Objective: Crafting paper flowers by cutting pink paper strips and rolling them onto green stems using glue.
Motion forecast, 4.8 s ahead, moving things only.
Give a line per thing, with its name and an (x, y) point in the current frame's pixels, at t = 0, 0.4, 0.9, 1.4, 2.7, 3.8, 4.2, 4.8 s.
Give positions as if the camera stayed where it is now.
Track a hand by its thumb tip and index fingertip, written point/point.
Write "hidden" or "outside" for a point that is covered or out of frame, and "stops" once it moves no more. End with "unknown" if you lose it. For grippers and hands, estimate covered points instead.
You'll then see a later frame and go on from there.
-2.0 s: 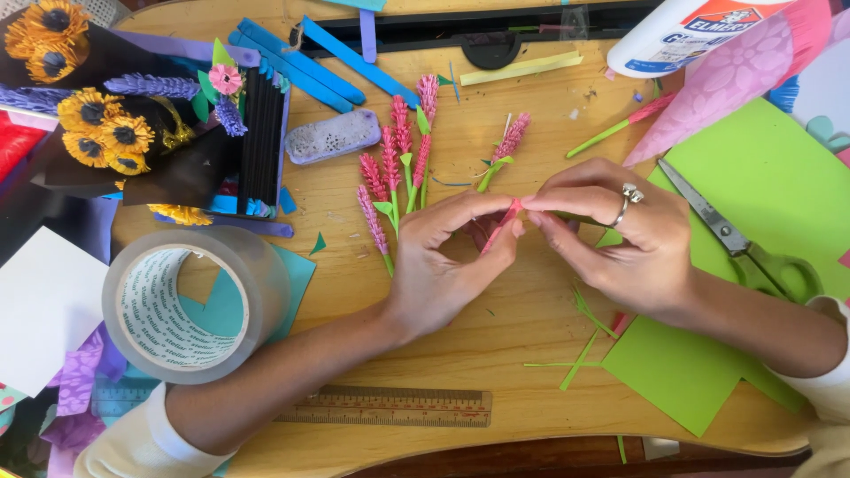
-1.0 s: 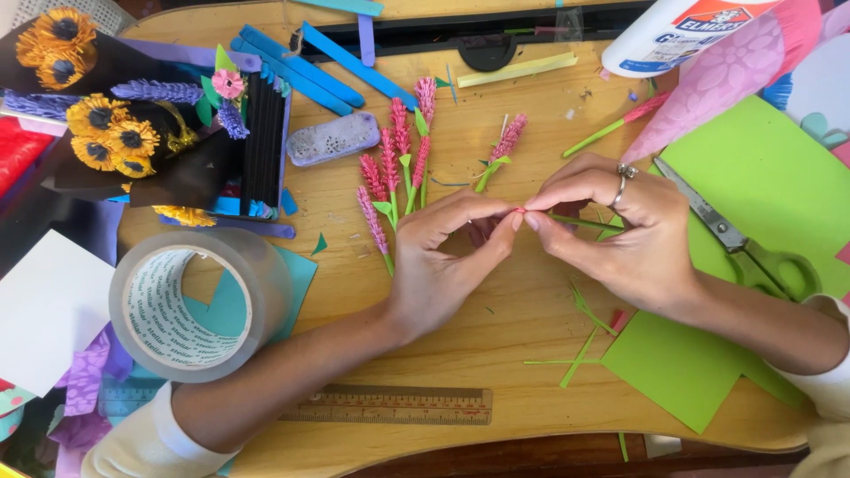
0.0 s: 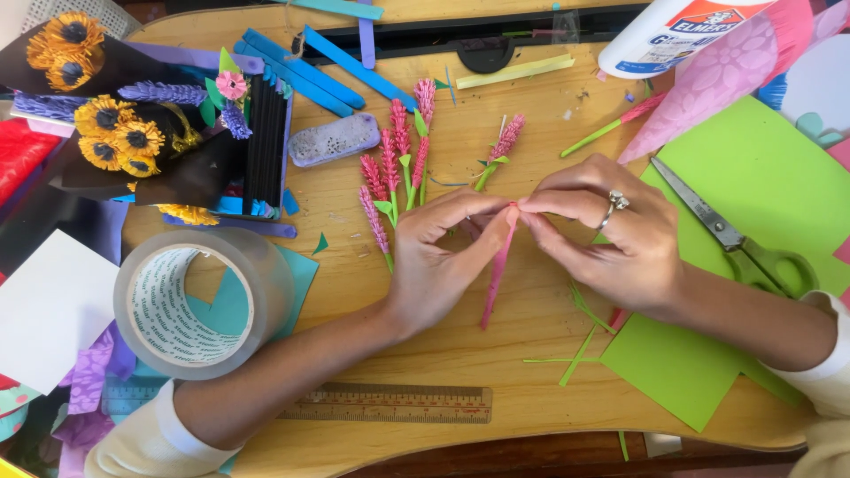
pink paper strip: (499, 266) (500, 259) (504, 263) (489, 276) (491, 268) (494, 271) (510, 259) (516, 250)

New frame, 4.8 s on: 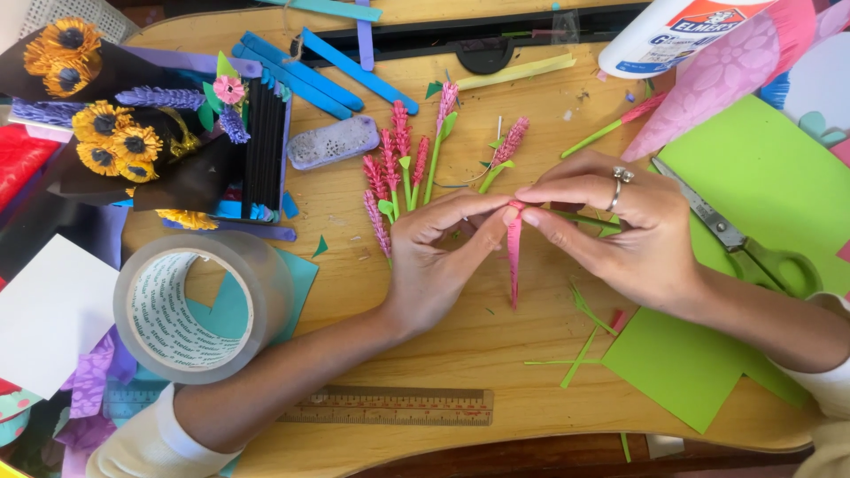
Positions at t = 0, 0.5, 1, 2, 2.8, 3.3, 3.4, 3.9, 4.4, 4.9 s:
pink paper strip: (514, 252) (511, 253) (508, 247) (518, 203) (509, 212) (467, 288) (467, 288) (467, 287) (473, 273) (481, 258)
green paper stem: (575, 216) (581, 223) (584, 224) (593, 259) (526, 206) (579, 231) (580, 231) (582, 228) (577, 222) (575, 211)
left hand: (512, 217)/(519, 198) (519, 223)/(521, 207) (516, 220)/(519, 208) (519, 226)/(516, 208) (521, 221)/(521, 218) (513, 214)/(518, 220) (514, 213)/(519, 220) (509, 215)/(510, 206) (511, 212)/(515, 191) (506, 209)/(510, 198)
right hand: (523, 218)/(523, 192) (531, 215)/(525, 196) (535, 213)/(524, 192) (539, 211)/(521, 188) (534, 213)/(514, 189) (528, 216)/(509, 195) (530, 216)/(511, 189) (531, 213)/(518, 195) (526, 212)/(527, 187) (525, 210)/(523, 192)

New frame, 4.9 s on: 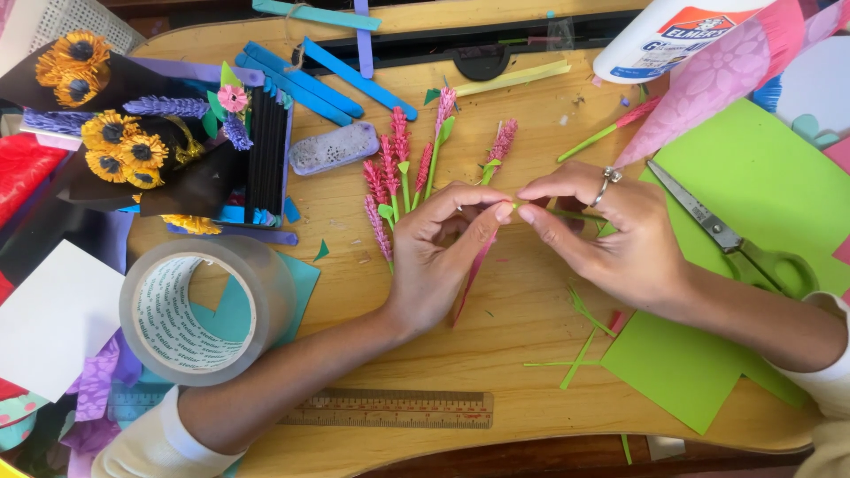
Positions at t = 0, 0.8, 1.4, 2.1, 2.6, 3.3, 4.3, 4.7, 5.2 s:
pink paper strip: (479, 260) (482, 270) (482, 268) (483, 268) (480, 278) (475, 281) (475, 265) stops
green paper stem: (571, 214) (566, 209) (566, 209) (563, 209) (565, 209) (566, 208) (543, 210) (542, 208) (528, 205)
left hand: (504, 213)/(508, 201) (511, 217)/(508, 205) (507, 214)/(507, 205) (512, 217)/(509, 208) (520, 227)/(510, 209) (517, 225)/(512, 199) (504, 213)/(505, 201) stops
right hand: (522, 213)/(521, 195) (524, 212)/(522, 203) (523, 211)/(522, 198) (524, 216)/(518, 198) (522, 215)/(522, 199) (523, 211)/(526, 198) (553, 195)/(551, 196) (542, 192)/(539, 183) (502, 223)/(520, 201)

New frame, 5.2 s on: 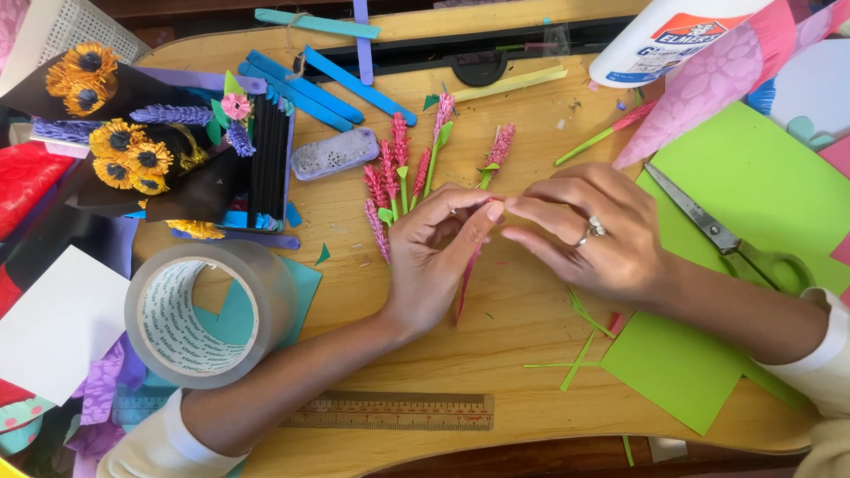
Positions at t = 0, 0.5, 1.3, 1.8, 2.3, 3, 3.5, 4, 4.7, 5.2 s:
pink paper strip: (470, 270) (465, 277) (457, 290) (455, 294) (489, 206) stops
right hand: (499, 225)/(517, 203) (512, 208)/(518, 197) stops

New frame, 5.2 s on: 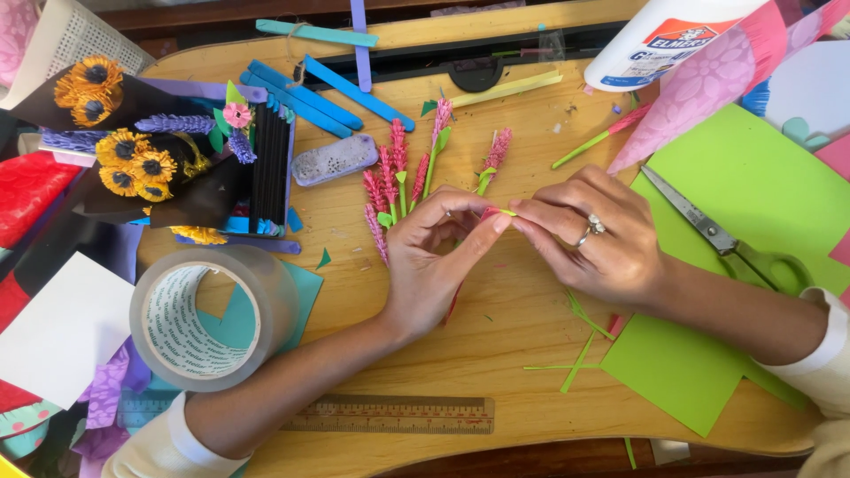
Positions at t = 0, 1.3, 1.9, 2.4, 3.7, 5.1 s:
pink paper strip: (487, 212) (479, 263) (487, 263) (478, 261) (498, 207) (490, 258)
green paper stem: (510, 212) (512, 209) (513, 210) (519, 205) (559, 207) (559, 210)
right hand: (512, 215)/(519, 208) (514, 213)/(517, 203) (513, 214)/(520, 203) (533, 206)/(526, 195) (524, 208)/(511, 190) (520, 209)/(510, 192)

